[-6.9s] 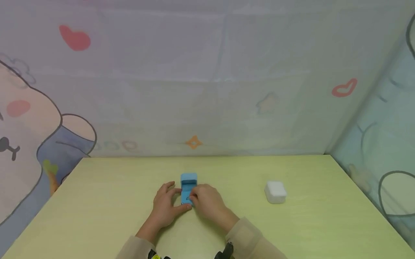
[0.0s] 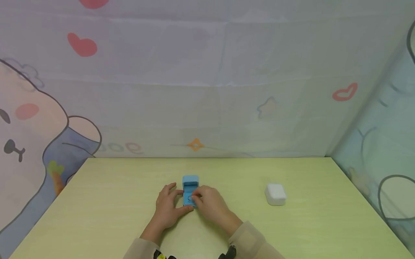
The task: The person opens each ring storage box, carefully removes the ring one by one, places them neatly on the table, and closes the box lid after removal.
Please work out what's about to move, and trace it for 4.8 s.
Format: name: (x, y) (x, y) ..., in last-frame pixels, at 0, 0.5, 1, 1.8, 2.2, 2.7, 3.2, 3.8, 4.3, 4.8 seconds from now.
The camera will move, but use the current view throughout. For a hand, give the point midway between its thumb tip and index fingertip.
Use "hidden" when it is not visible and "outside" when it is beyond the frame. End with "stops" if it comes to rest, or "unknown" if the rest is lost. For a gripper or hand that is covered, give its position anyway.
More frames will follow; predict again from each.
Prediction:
small metal ring: (191, 199) (191, 197) (192, 196) (192, 198) (192, 199) (193, 202) (194, 205) (194, 207) stops
right hand: (191, 193) (192, 192) (193, 192) (193, 195) (194, 195) (195, 198) (195, 200) (195, 202) stops

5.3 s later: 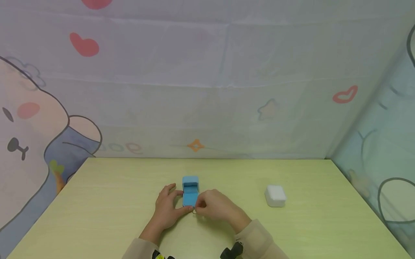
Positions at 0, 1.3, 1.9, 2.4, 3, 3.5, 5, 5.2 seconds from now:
small metal ring: (195, 212) (195, 216) (196, 219) (196, 222) (196, 226) (196, 228) (198, 233) (198, 234)
right hand: (196, 206) (195, 211) (196, 213) (197, 215) (197, 219) (197, 221) (198, 225) (198, 226)

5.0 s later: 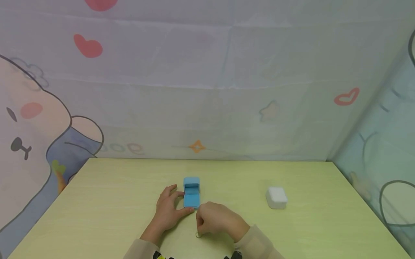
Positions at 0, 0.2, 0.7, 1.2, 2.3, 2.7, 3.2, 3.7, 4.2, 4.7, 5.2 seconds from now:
right hand: (199, 226) (199, 227) (198, 228) (199, 228) (193, 216) (194, 214) (192, 210) (194, 210) (195, 207) (197, 204) (198, 202)

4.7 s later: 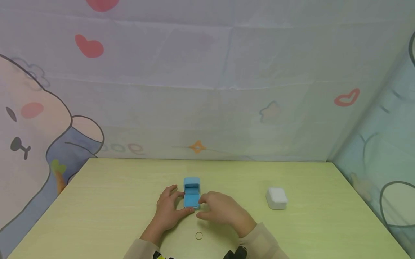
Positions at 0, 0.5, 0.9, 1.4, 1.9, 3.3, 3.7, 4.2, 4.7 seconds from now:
right hand: (197, 204) (198, 202) (199, 197) (196, 196) (195, 201) (195, 191) (195, 190) (196, 185) unknown

